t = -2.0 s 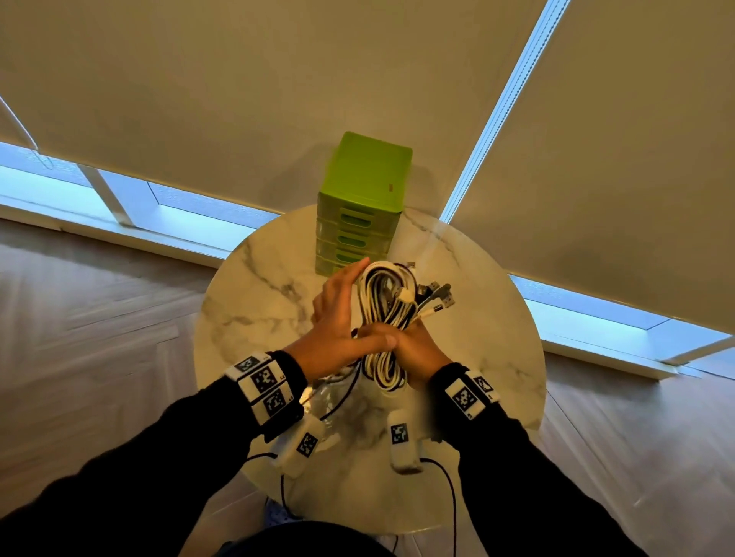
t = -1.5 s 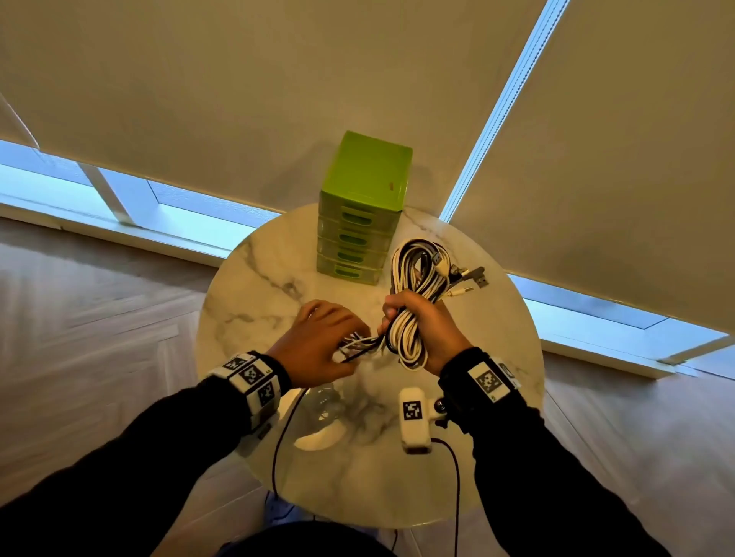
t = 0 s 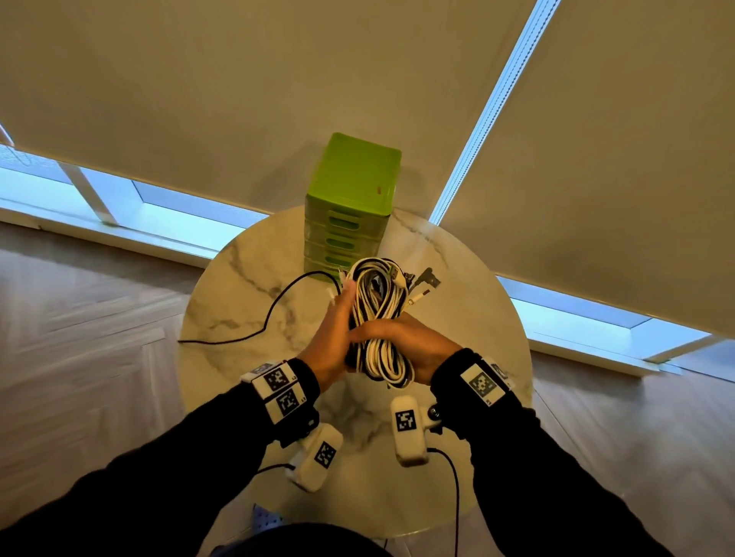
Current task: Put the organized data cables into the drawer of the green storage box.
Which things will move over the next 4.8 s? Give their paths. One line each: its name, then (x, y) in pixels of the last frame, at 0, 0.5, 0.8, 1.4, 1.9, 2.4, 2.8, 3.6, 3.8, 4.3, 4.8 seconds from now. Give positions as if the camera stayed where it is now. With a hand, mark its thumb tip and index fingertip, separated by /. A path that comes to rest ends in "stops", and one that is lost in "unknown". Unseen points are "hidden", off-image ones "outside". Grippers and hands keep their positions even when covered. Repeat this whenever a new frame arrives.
bundle of black and white data cables: (379, 319) (375, 337) (377, 349) (410, 344) (388, 348) (408, 339) (417, 316) (397, 339) (393, 333) (389, 336) (427, 316)
left hand: (351, 281)/(380, 293) (388, 310)/(379, 306) (392, 314)/(387, 305) (351, 317)/(341, 293) (361, 274)/(384, 292) (355, 287)/(371, 291) (368, 349)/(354, 385) (349, 308)/(336, 314) (354, 290)/(366, 294) (358, 282)/(385, 295) (379, 362)/(379, 397)
right hand: (349, 335)/(340, 317) (343, 360)/(336, 333) (346, 368)/(337, 336) (379, 350)/(370, 330) (358, 361)/(360, 328) (377, 340)/(378, 341) (383, 312)/(380, 321) (376, 362)/(375, 356) (369, 349)/(367, 336) (366, 352)/(375, 326) (395, 313)/(395, 318)

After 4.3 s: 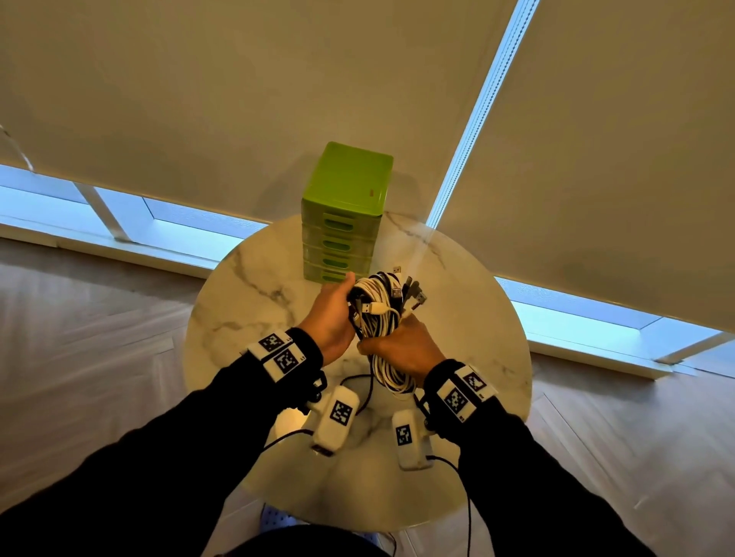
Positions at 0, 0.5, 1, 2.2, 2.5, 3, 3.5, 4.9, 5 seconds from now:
bundle of black and white data cables: (381, 328) (416, 306) (399, 317) (378, 333) (379, 323) (391, 306) (382, 317) (360, 332) (353, 315)
translucent drawer with green handle: (332, 276) (332, 276) (332, 276) (332, 276) (332, 276) (332, 276) (332, 276) (323, 312) (323, 314)
left hand: (350, 277)/(377, 289) (371, 352)/(373, 387) (357, 358)/(325, 349) (330, 273)/(363, 284) (335, 263)/(359, 262) (355, 329)/(366, 362) (325, 298)/(330, 299) (306, 350)/(311, 357) (298, 334)/(302, 339)
right hand: (359, 343)/(368, 320) (386, 305)/(386, 309) (373, 320)/(363, 313) (348, 349)/(357, 321) (357, 334)/(359, 323) (365, 303)/(362, 309) (365, 325)/(368, 326) (343, 342)/(346, 338) (333, 322)/(338, 323)

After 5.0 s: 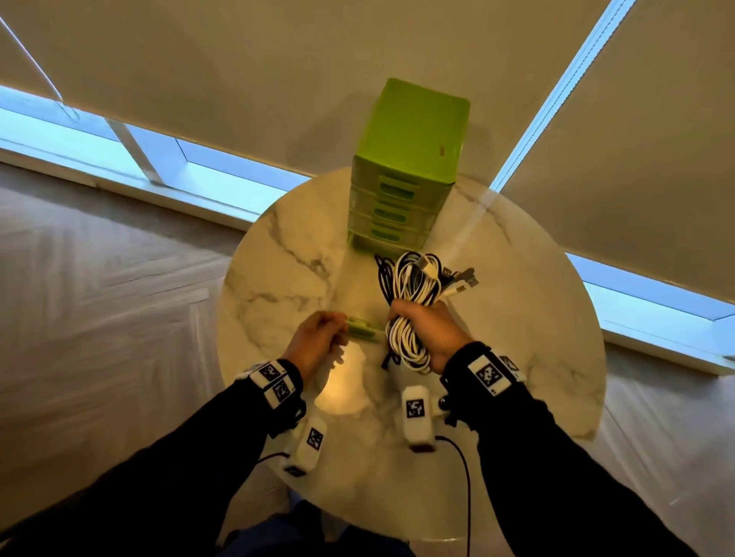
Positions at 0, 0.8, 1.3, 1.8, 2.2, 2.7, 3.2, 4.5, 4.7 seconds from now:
bundle of black and white data cables: (410, 308) (358, 277) (361, 286) (377, 289) (365, 293) (368, 288) (373, 280) stops
left hand: (341, 318)/(345, 323) (326, 309)/(328, 291) (385, 267)/(365, 256) (395, 272)/(389, 266) (375, 271)/(395, 263) (374, 270)/(398, 260) (362, 284)/(382, 262) (366, 269)/(349, 211) (368, 263)/(353, 209)
right hand: (386, 315)/(390, 315) (341, 269)/(374, 284) (350, 282)/(378, 288) (357, 288)/(386, 277) (378, 284)/(383, 270) (363, 302)/(374, 280) (356, 314)/(373, 289) (360, 333)/(365, 285) (359, 328)/(363, 278)

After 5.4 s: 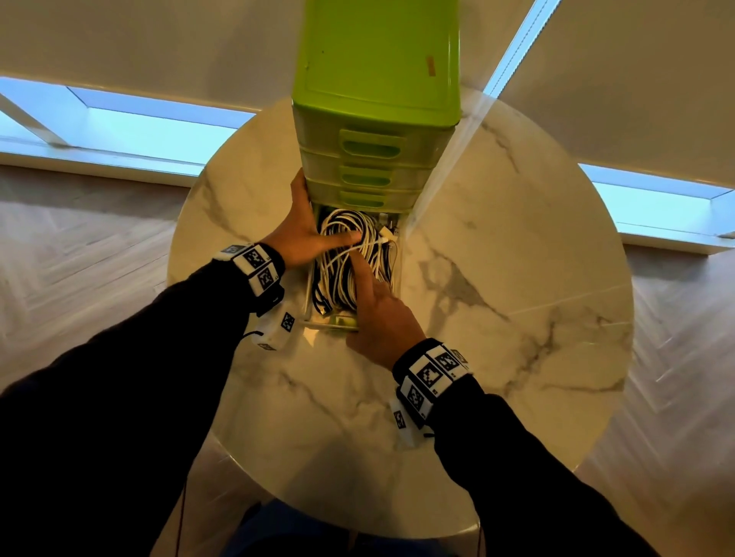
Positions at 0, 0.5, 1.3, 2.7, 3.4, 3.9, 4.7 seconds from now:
bundle of black and white data cables: (353, 260) (351, 257) (350, 254) (346, 238) (345, 237) (346, 237) (342, 226)
translucent drawer with green handle: (351, 277) (351, 277) (351, 277) (350, 250) (351, 249) (352, 251) (352, 235)
left hand: (353, 234)/(310, 171) (323, 257)/(327, 248) (343, 292)/(352, 275) (335, 199)/(314, 174) (335, 200)/(314, 173) (337, 218)/(304, 180) (351, 219)/(315, 165)
right hand: (353, 332)/(353, 253) (350, 328)/(360, 263) (357, 259)/(365, 241) (350, 282)/(353, 216) (350, 287)/(355, 219) (346, 285)/(354, 220) (345, 270)/(354, 217)

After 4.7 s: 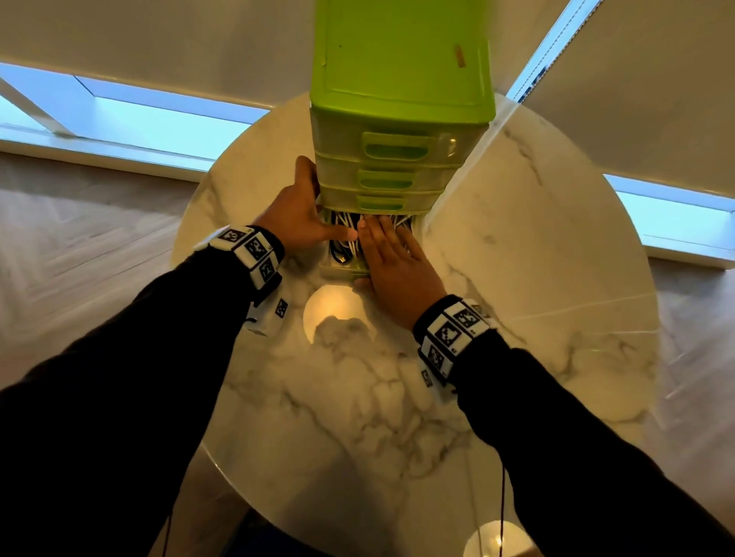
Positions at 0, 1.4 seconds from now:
translucent drawer with green handle: (364, 247) (374, 225)
left hand: (364, 232)/(327, 172) (339, 213)/(319, 171)
right hand: (355, 284)/(367, 228) (412, 218)/(427, 203)

